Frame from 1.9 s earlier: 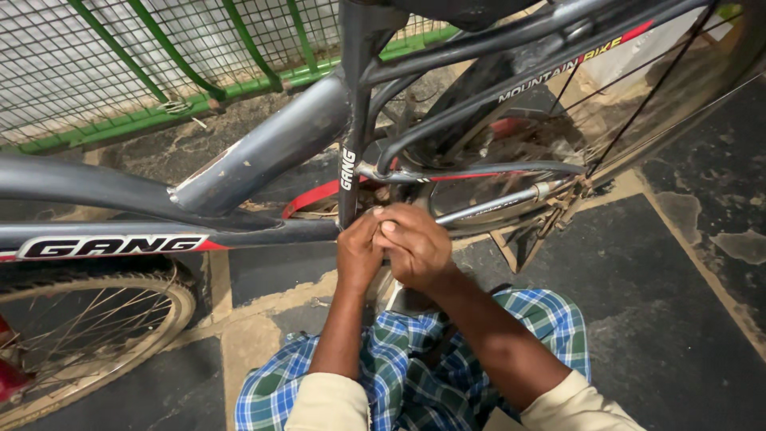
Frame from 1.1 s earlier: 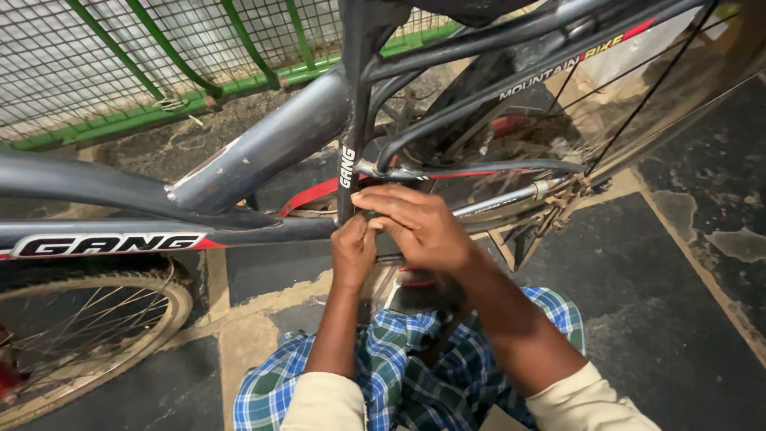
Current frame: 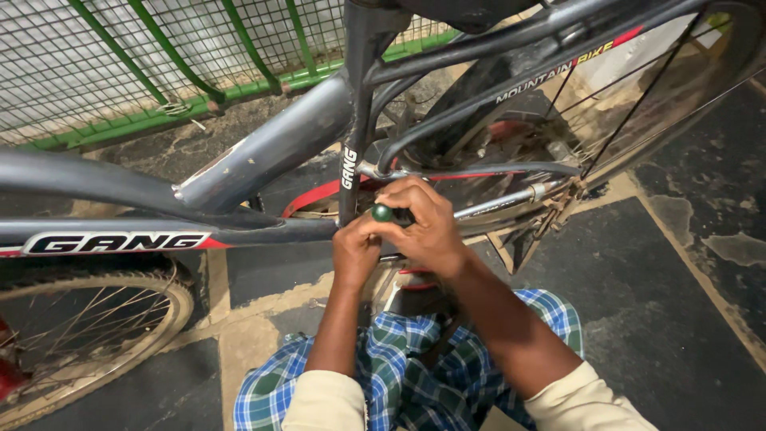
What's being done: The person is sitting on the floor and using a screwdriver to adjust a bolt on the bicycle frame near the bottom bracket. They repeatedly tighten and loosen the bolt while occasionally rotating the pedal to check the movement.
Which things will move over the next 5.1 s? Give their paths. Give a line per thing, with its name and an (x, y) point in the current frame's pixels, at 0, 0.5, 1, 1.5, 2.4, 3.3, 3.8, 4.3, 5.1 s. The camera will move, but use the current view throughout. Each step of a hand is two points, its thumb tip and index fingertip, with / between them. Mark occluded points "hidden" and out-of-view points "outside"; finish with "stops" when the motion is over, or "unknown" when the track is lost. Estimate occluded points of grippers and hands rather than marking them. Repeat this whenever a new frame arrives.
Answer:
right hand: (371, 222)/(383, 200) (371, 231)/(359, 212) (372, 235)/(350, 211) (374, 237)/(352, 221) (371, 248)/(351, 232) (378, 248)/(366, 230) (380, 246)/(364, 222) (382, 245)/(362, 224) (380, 248)/(364, 231)

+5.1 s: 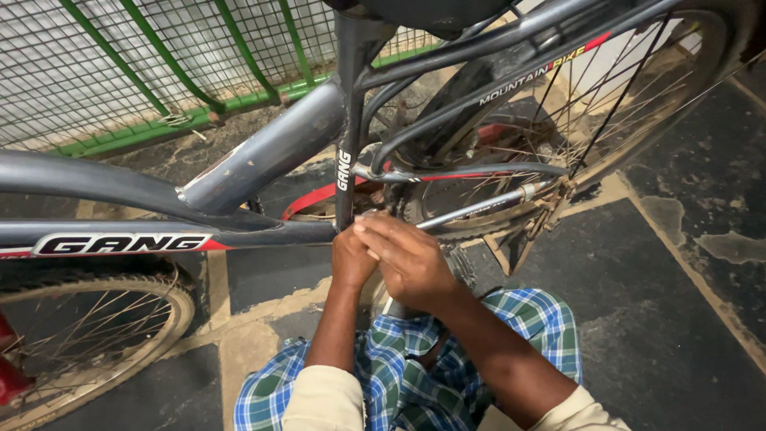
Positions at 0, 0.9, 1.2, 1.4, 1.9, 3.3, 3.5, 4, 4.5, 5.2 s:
green-handled screwdriver: hidden (372, 233) (370, 230) (375, 226) (376, 230) (387, 223) (385, 219) (378, 210) (374, 218) (365, 227)
bicycle pedal with crank arm: (460, 266) (460, 266) (440, 266) (430, 277) (442, 265) hidden (491, 228) stops
right hand: (374, 248)/(359, 232) (390, 242)/(402, 213) (426, 270)/(448, 248) (410, 281)/(433, 263) (421, 276)/(441, 244) (400, 233)/(391, 212) (387, 223)/(370, 202) (377, 214)/(373, 192) (387, 225)/(377, 201) (368, 231)/(365, 218)

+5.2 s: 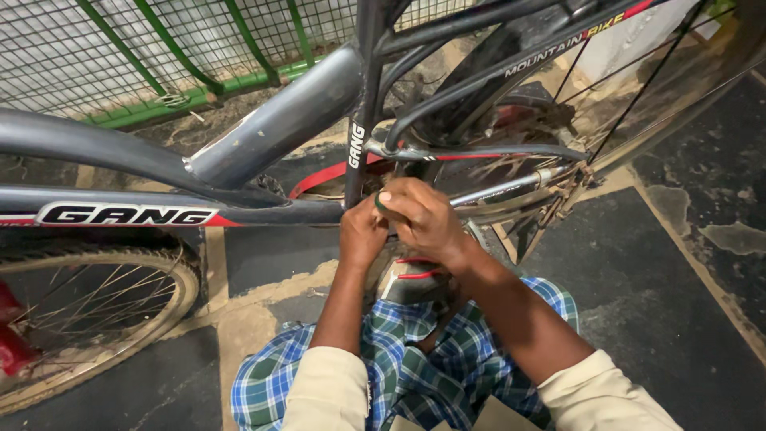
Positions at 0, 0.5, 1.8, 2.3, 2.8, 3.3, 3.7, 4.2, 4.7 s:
green-handled screwdriver: (382, 204) (371, 200) (406, 203) (410, 202) (405, 206) stops
left hand: (386, 207)/(386, 193) (372, 202)/(369, 197) (412, 197)/(412, 184) stops
right hand: (385, 207)/(385, 192) (368, 214)/(370, 192) (405, 204)/(415, 187) (406, 204)/(407, 194) (401, 210)/(399, 201) stops

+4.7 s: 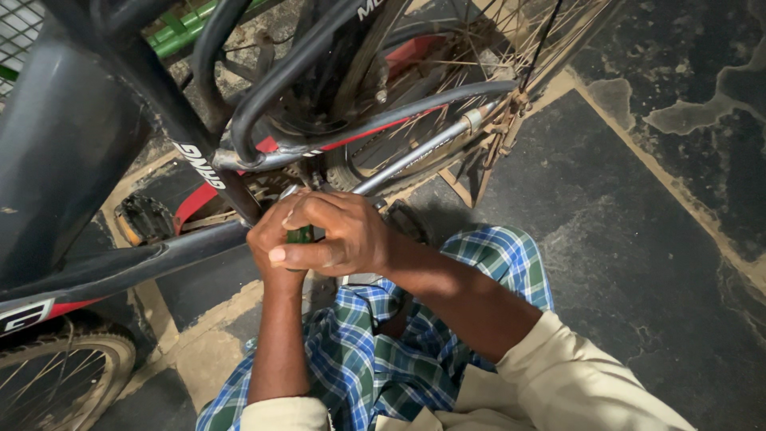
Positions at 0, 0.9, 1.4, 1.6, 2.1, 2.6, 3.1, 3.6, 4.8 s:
green-handled screwdriver: (300, 236) (297, 213) (295, 199) (294, 197) (301, 193) (291, 217) (271, 203) (292, 194) hidden
left hand: (306, 208)/(303, 191) (303, 213)/(297, 199) (264, 216)/(274, 186) (264, 214)/(275, 188) (265, 210)/(277, 187) (302, 214)/(299, 204) (287, 208)/(287, 197) (285, 208)/(284, 186) (300, 211)/(293, 202)
right hand: (285, 244)/(272, 254) (276, 240)/(250, 227) (292, 213)/(273, 184) (300, 202)/(270, 180) (291, 210)/(280, 175) (267, 245)/(269, 202) (280, 215)/(228, 202) (289, 211)/(267, 178) (296, 242)/(241, 217)

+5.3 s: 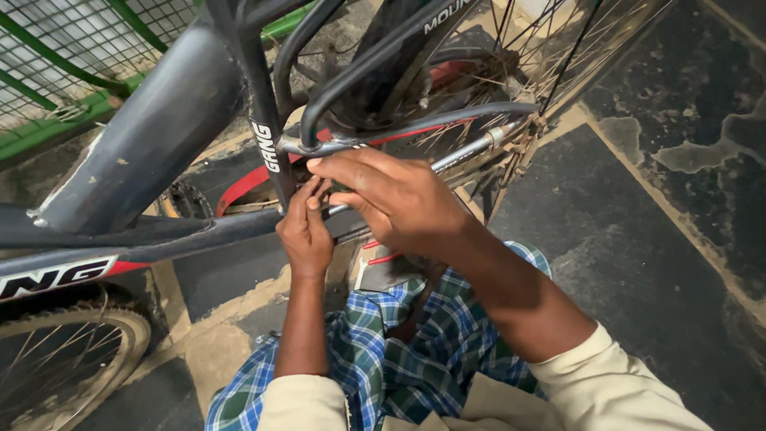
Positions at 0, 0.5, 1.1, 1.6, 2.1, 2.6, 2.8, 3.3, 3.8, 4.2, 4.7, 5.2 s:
green-handled screwdriver: (340, 188) (348, 193) (357, 209) (360, 187) (360, 178) (347, 217) (362, 209) (325, 203) (329, 214) (333, 195) (340, 191) (338, 199)
left hand: (313, 194)/(316, 176) (314, 193)/(316, 178) (302, 200)/(307, 190) (303, 199)/(305, 189) (304, 200)/(309, 190) (303, 198)/(307, 187) (307, 198)/(310, 185) (309, 199)/(308, 182) (310, 201)/(310, 182) (310, 200)/(311, 182) (313, 202)/(312, 184) (323, 205)/(324, 186)
right hand: (339, 196)/(317, 158) (334, 214)/(341, 180) (373, 230)/(369, 224) (358, 185)/(368, 150) (356, 179)/(364, 155) (361, 231)/(361, 228) (373, 214)/(385, 199) (336, 210)/(327, 191) (344, 237)/(335, 230) (344, 201)/(342, 177) (342, 188)/(348, 164) (342, 200)/(345, 181)

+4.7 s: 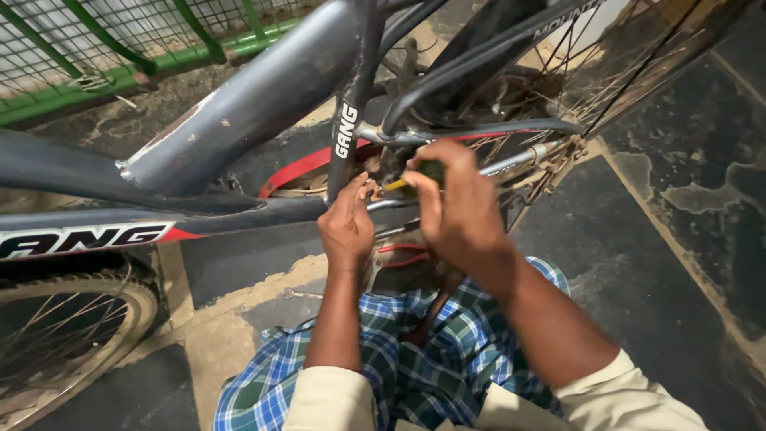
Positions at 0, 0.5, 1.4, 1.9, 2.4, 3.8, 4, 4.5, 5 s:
green-handled screwdriver: (412, 178) (401, 188) (397, 176) (407, 190) (432, 184) (385, 178) (387, 180) (400, 188) (395, 182)
left hand: (359, 191)/(361, 174) (369, 196)/(372, 177) (367, 196)/(373, 173) (365, 199)/(373, 173) (366, 197)/(369, 176) (356, 190)/(358, 172) (356, 190)/(356, 173) (347, 197)/(346, 181) (354, 193)/(358, 178)
right hand: (412, 176)/(427, 153) (402, 189)/(413, 171) (398, 184)/(403, 151) (404, 193)/(410, 170) (427, 181)/(455, 160) (384, 181)/(388, 159) (389, 179)/(392, 160) (411, 189)/(413, 172) (401, 182)/(406, 164)

